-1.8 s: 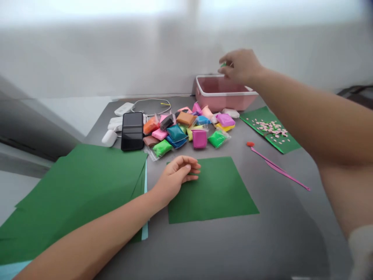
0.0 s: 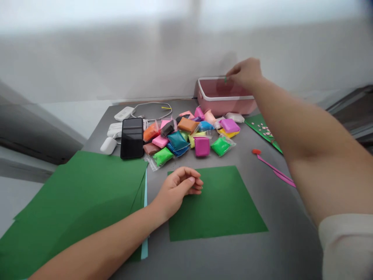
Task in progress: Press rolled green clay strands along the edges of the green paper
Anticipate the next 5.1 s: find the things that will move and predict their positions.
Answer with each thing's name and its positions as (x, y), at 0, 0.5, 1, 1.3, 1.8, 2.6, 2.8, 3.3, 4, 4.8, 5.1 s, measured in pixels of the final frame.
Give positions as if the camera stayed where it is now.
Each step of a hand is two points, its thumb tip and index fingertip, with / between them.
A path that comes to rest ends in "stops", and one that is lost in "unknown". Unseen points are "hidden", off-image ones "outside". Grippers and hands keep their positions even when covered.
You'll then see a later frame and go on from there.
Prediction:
small lump of green clay: (226, 79) (239, 75) (219, 171) (214, 178) (213, 192) (218, 185) (217, 193) (217, 194) (217, 195) (219, 199) (222, 205)
left hand: (208, 177)/(196, 178) (210, 181)/(198, 176) (210, 181)/(202, 173) (216, 184)/(204, 172) (228, 214)/(216, 185) (227, 207)/(222, 188) (223, 206)/(223, 193) (232, 215)/(216, 199) (221, 201)/(226, 207) (230, 213)/(215, 187) (234, 224)/(214, 189)
right hand: (227, 67)/(230, 66) (236, 67)/(236, 69) (211, 182)/(214, 161) (206, 189)/(210, 174) (217, 191)/(205, 188) (225, 177)/(215, 173) (221, 197)/(209, 201) (215, 200)/(207, 205) (217, 196)/(211, 190) (215, 201)/(207, 192) (215, 209)/(205, 202)

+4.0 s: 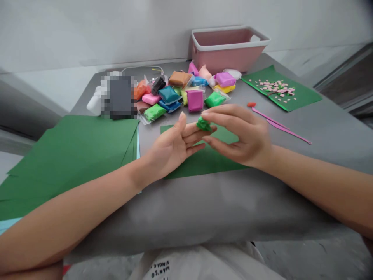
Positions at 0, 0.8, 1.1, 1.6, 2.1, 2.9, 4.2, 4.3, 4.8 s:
small lump of green clay: (203, 124) (206, 132) (209, 138) (208, 121) (206, 131) (210, 118) (201, 135) (205, 131) (216, 122)
left hand: (204, 109)/(213, 135) (216, 133)/(204, 127) (218, 141)/(202, 130) (197, 120)/(199, 118) (214, 133)/(205, 126) (190, 120)/(193, 117) (217, 134)/(204, 128) (210, 127)/(203, 123) (201, 121)/(205, 123)
right hand: (205, 134)/(198, 122) (203, 138)/(194, 124) (203, 145)/(193, 140) (216, 123)/(200, 108) (204, 137)/(194, 128) (218, 107)/(220, 102) (207, 131)/(197, 133) (215, 122)/(200, 120) (217, 125)/(204, 123)

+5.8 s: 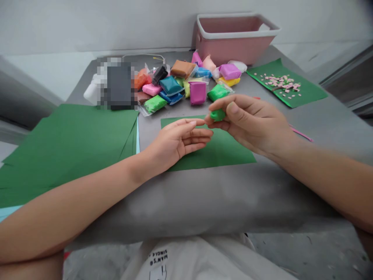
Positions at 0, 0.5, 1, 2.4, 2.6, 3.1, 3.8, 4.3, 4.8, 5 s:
small lump of green clay: (218, 115) (215, 118) (215, 119) (219, 119) (217, 115) (225, 115) (228, 111) (220, 117) (195, 129) (193, 120)
left hand: (199, 119)/(204, 123) (192, 116)/(196, 119) (192, 121)/(195, 121) (191, 121)/(193, 122) (190, 121)/(193, 121) (191, 122)/(193, 122) (188, 124)/(192, 121) (211, 109)/(205, 124) (200, 100)/(205, 120) (207, 112)/(205, 114)
right hand: (220, 112)/(212, 111) (214, 112)/(205, 110) (211, 115)/(205, 115) (207, 123)/(203, 116) (212, 116)/(203, 116) (218, 104)/(215, 104) (232, 98)/(209, 116) (206, 168)/(196, 110) (289, 68)/(207, 85) (280, 58)/(206, 93)

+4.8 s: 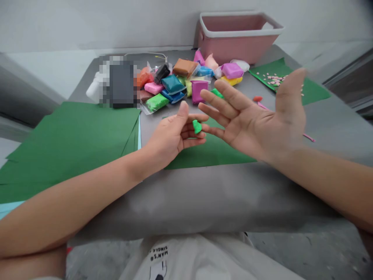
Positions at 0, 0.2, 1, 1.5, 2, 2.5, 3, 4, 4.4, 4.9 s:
small lump of green clay: (197, 127) (195, 119) (219, 132) (216, 135) (206, 132) (188, 119) (187, 114) (216, 128) (226, 126) (221, 114)
left hand: (202, 98)/(207, 118) (209, 110)/(207, 112) (237, 129)/(225, 136) (228, 132)/(215, 128) (224, 107)/(221, 131) (186, 97)/(197, 112) (184, 93)/(197, 108) (222, 113)/(208, 126) (193, 93)/(203, 119) (192, 91)/(202, 119)
right hand: (294, 65)/(210, 83) (285, 55)/(208, 91) (203, 144)/(197, 128) (208, 142)/(202, 136) (206, 138)/(208, 136) (250, 82)/(205, 102) (280, 74)/(212, 77) (214, 130)/(204, 131) (203, 140)/(206, 127) (221, 124)/(203, 116)

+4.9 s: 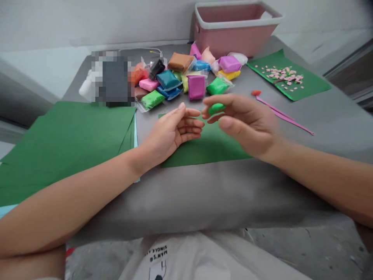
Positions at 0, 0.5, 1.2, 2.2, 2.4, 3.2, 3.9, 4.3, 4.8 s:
small lump of green clay: (217, 109) (227, 102) (225, 98) (229, 102) (221, 98) (228, 97) (227, 117) (222, 102) (221, 108)
left hand: (187, 86)/(198, 115) (187, 86)/(197, 116) (184, 88)/(197, 113) (182, 87)/(196, 114) (182, 87)/(196, 114) (180, 89)/(195, 113) (185, 90)/(195, 113) (183, 89)/(194, 113) (194, 91)/(197, 116)
right hand: (216, 119)/(199, 113) (216, 112)/(211, 102) (212, 113)/(206, 95) (225, 87)/(209, 99) (214, 103)/(207, 91) (217, 99)/(209, 104) (223, 99)/(210, 123) (218, 99)/(202, 107) (209, 116)/(206, 122)

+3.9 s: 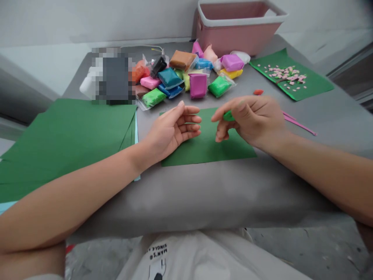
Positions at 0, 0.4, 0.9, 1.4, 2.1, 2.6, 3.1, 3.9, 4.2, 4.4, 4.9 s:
small lump of green clay: (229, 116) (225, 101) (223, 106) (221, 121) (201, 119) (201, 120) (195, 117) (191, 116) (190, 112) (189, 115) (181, 106)
left hand: (186, 88)/(196, 112) (185, 87)/(196, 112) (196, 89)/(198, 115) (211, 112)/(206, 122) (205, 108)/(201, 115) (220, 115)/(205, 118) (212, 110)/(206, 111) (201, 94)/(197, 119) (198, 97)/(199, 108) (201, 87)/(195, 117) (183, 90)/(189, 103)
right hand: (226, 97)/(212, 122) (221, 96)/(204, 105) (211, 114)/(208, 120) (209, 126)/(205, 130) (217, 99)/(204, 101) (206, 124)/(198, 115) (214, 116)/(202, 112) (219, 107)/(211, 103) (219, 105)/(212, 100) (218, 105)/(206, 97) (257, 74)/(208, 84)

